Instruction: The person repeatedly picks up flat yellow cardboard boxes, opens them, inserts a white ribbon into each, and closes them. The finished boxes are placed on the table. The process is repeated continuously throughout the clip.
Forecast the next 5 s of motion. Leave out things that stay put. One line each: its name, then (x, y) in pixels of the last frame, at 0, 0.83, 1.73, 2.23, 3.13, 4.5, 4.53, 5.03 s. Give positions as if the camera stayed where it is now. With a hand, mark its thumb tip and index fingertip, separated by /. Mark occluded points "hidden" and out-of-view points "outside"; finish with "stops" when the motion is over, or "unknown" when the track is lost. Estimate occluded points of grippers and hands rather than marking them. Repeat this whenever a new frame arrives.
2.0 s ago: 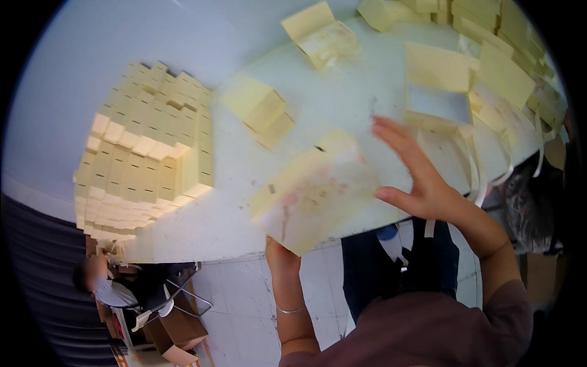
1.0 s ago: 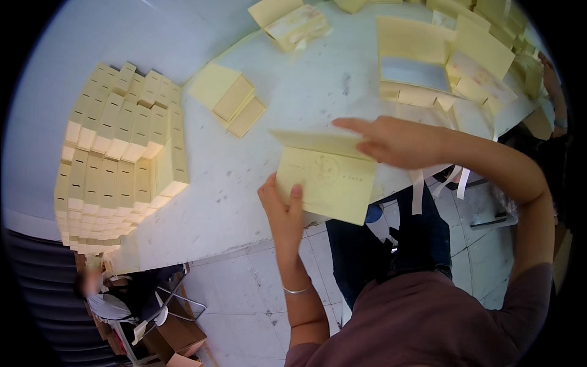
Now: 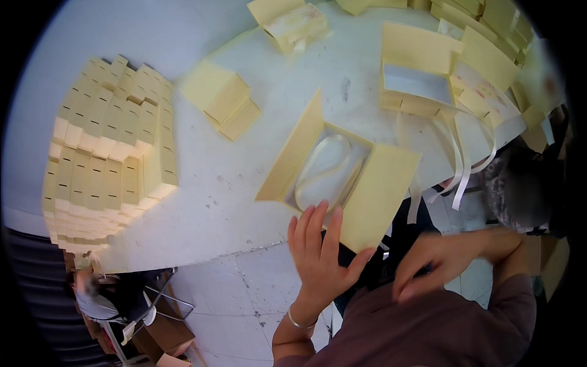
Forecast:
yellow cardboard gift box: (332, 174) (357, 185) (350, 181) (381, 221) (376, 216) (373, 180) (374, 179) (375, 175)
white satin ribbon: (326, 170) (367, 169) (349, 149) hidden hidden (378, 196) (380, 195) (385, 193)
left hand: (363, 240)/(331, 211) (377, 210)/(371, 197) (335, 243)/(345, 222) (343, 265)/(348, 254) (346, 263)/(349, 253) (356, 207)/(343, 199) stops
right hand: (402, 286)/(394, 291) (364, 143)/(359, 147) (506, 110)/(490, 98) (382, 214)/(366, 208) (379, 211)/(367, 209) (363, 193)/(357, 192) (364, 192)/(357, 191) (365, 183)/(357, 187)

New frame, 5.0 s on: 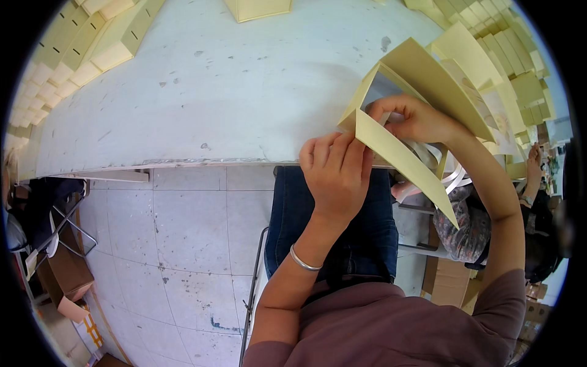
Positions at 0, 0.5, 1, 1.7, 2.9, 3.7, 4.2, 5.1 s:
yellow cardboard gift box: (402, 127) (401, 125) (403, 127) (428, 148) (422, 146) (427, 145) (399, 126) (430, 118)
white satin ribbon: (417, 147) (418, 145) (422, 155) hidden hidden hidden (409, 149) (434, 122)
left hand: (365, 150)/(359, 138) (363, 150)/(360, 143) (371, 149)/(361, 116) (339, 198)/(343, 170) (332, 200)/(331, 177) (342, 189)/(340, 168) (355, 157)/(353, 139) (245, 255)/(214, 233)
right hand: (381, 134)/(373, 133) (379, 134)/(372, 132) (379, 149)/(371, 141) (395, 162)/(393, 161) (389, 177)/(382, 172) (370, 169)/(358, 164) (374, 144)/(366, 138) (451, 129)/(436, 109)

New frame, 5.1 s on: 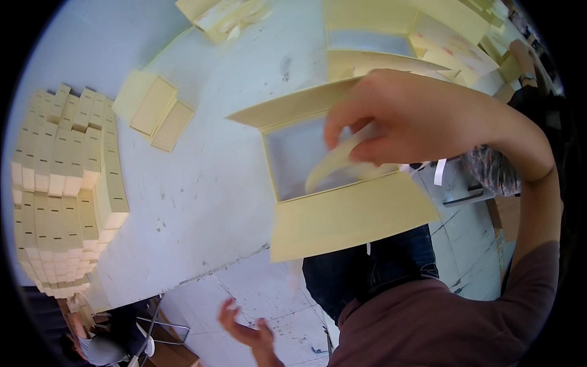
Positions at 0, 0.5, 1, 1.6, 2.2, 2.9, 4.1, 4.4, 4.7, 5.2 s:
yellow cardboard gift box: (330, 161) (331, 167) (349, 157) (358, 166) (342, 160) (335, 153) (343, 155) (350, 172) (348, 170) (345, 163)
white satin ribbon: (338, 161) (402, 131) (508, 116) (402, 132) (352, 138) (354, 105) (355, 132) (346, 154) (336, 177) (341, 156)
left hand: (261, 318)/(240, 308) (279, 157)/(279, 159) (313, 170)/(294, 144) (326, 183)/(340, 202) (318, 195)/(316, 199) (319, 179)/(316, 159) (342, 235)/(362, 191) (341, 252)/(360, 212) (350, 245)/(365, 203) (354, 244)/(368, 203)
right hand: (362, 153)/(337, 139) (435, 140)/(393, 115) (436, 130)/(425, 142) (362, 179)/(334, 173) (366, 157)/(344, 154) (374, 126)/(353, 128) (370, 161)/(368, 162) (380, 157)/(379, 152) (378, 149)/(377, 147) (365, 154)/(368, 153)

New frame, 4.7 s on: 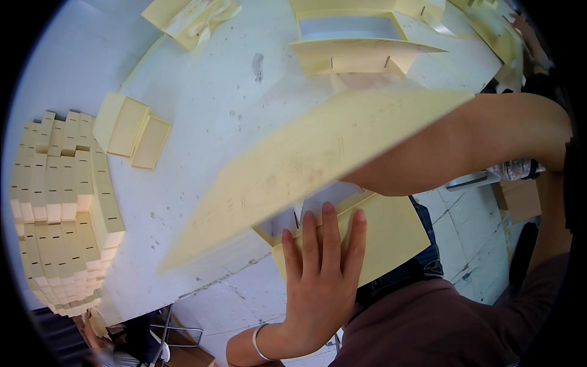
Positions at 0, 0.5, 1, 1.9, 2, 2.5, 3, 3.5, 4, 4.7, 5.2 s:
yellow cardboard gift box: (321, 193) (314, 188) (317, 187) (318, 188) (317, 188) (294, 143) (292, 135) (309, 130) (311, 101) (401, 24) (401, 24)
white satin ribbon: (300, 211) (303, 186) (305, 187) (303, 203) (302, 212) (306, 209) (289, 116) (324, 233) (343, 200) (423, 95) (437, 98)
yellow cardboard gift box: (120, 124) (120, 124) (120, 124) (120, 124) (120, 124) (120, 124) (120, 124) (120, 124) (120, 124) (119, 118) (227, 167)
left hand: (339, 260)/(353, 215) (344, 259)/(356, 215) (343, 259)/(355, 215) (343, 259)/(355, 215) (343, 259)/(355, 215) (264, 175)/(264, 152) (345, 167)/(336, 159) (336, 296)/(330, 296) (265, 164)/(214, 124) (140, 113)/(114, 108) (182, 209)/(195, 189)
right hand: (361, 156)/(360, 154) (346, 164)/(351, 162) (369, 165)/(361, 162) (357, 160)/(343, 156) (354, 159)/(340, 155) (371, 143)/(358, 148) (360, 154)/(342, 149) (477, 139)/(463, 133) (354, 161)/(342, 160) (451, 145)/(442, 128) (288, 170)/(258, 105)

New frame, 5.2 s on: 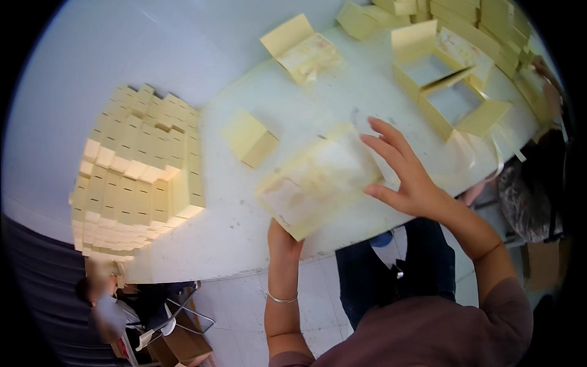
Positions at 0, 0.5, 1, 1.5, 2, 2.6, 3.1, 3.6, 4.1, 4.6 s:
yellow cardboard gift box: (318, 182) (356, 195) (380, 189) (373, 201) (369, 202) (380, 206) (375, 210) stops
white satin ribbon: hidden hidden hidden (368, 199) (368, 199) (375, 219) (376, 194) (400, 154) (439, 167) (375, 210)
left hand: (278, 201)/(289, 191) (348, 215)/(312, 190) (349, 154)/(343, 149) (313, 117)/(334, 116) (330, 207)/(319, 191) (322, 151)/(321, 146) (370, 215)/(356, 177) (301, 176)/(314, 185) (345, 191)/(341, 193) (367, 209)/(357, 200)
right hand: (370, 190)/(363, 150) (386, 221)/(369, 186) (413, 190)/(398, 181) (394, 249)/(375, 242) (404, 197)/(397, 189) (357, 213)/(338, 202) (402, 213)/(384, 193) (436, 121)/(414, 127) (489, 88)/(471, 90) (374, 201)/(369, 193)

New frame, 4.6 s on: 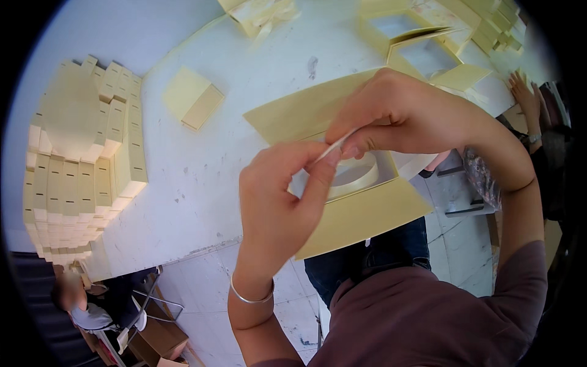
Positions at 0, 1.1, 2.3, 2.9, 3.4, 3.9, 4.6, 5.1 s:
yellow cardboard gift box: (341, 174) (344, 191) (351, 166) (352, 157) stops
white satin ribbon: (349, 165) hidden (332, 154) (329, 157) (346, 153) (359, 128) (349, 160) (397, 102)
left hand: (340, 163)/(325, 152) (349, 288)/(323, 236) (327, 212)/(316, 202) (275, 280)/(276, 282) (300, 272)/(292, 273) (352, 212)/(342, 195) (340, 184)/(339, 181) (352, 176)/(342, 155)
right hand: (351, 151)/(342, 141) (359, 183)/(360, 183) (342, 186)/(341, 185) (355, 142)/(326, 142) (402, 168)/(390, 172) (364, 139)/(343, 134) (387, 182)/(362, 135) (419, 142)/(410, 129)

